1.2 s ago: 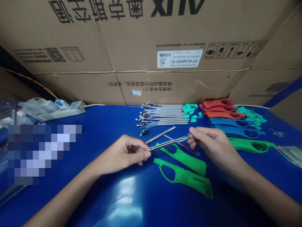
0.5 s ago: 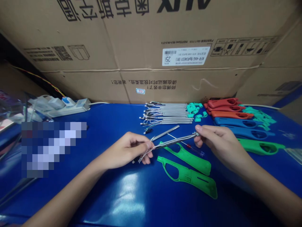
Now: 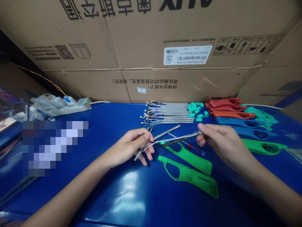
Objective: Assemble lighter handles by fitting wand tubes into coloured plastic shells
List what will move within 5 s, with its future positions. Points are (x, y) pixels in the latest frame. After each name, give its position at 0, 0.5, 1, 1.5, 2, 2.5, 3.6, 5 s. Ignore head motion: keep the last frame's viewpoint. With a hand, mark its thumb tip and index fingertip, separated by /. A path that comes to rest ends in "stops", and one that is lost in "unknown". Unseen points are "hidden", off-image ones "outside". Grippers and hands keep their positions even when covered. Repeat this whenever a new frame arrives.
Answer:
lighter wand core with wires: (173, 140) (176, 141) (174, 139) (173, 149) (154, 127) (152, 123) (163, 130) (163, 132)
silver metal tube: (167, 132) (167, 132) (167, 132) (167, 132) (167, 132) (163, 134) (213, 147) (226, 134)
left hand: (154, 135)/(153, 142) (157, 147)/(156, 148) (160, 149)/(159, 147) (167, 161)/(158, 163) (154, 137)/(154, 141) (151, 135)/(151, 139) (158, 142)/(157, 145) (158, 144)/(157, 148)
right hand: (197, 125)/(197, 141) (198, 124)/(199, 140) (196, 125)/(197, 140) (195, 128)/(200, 144) (181, 140)/(172, 132) (169, 134)/(161, 138) (205, 145)/(202, 140) (224, 124)/(223, 116)

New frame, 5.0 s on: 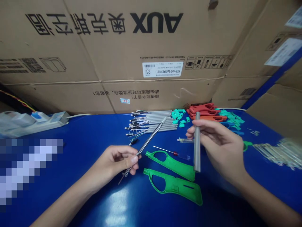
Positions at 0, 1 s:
lighter wand core with wires: (145, 144) (156, 160)
silver metal tube: (198, 142) (208, 152)
left hand: (140, 158)/(140, 162) (144, 171)/(145, 176)
right hand: (197, 132)/(195, 125) (182, 151)/(184, 145)

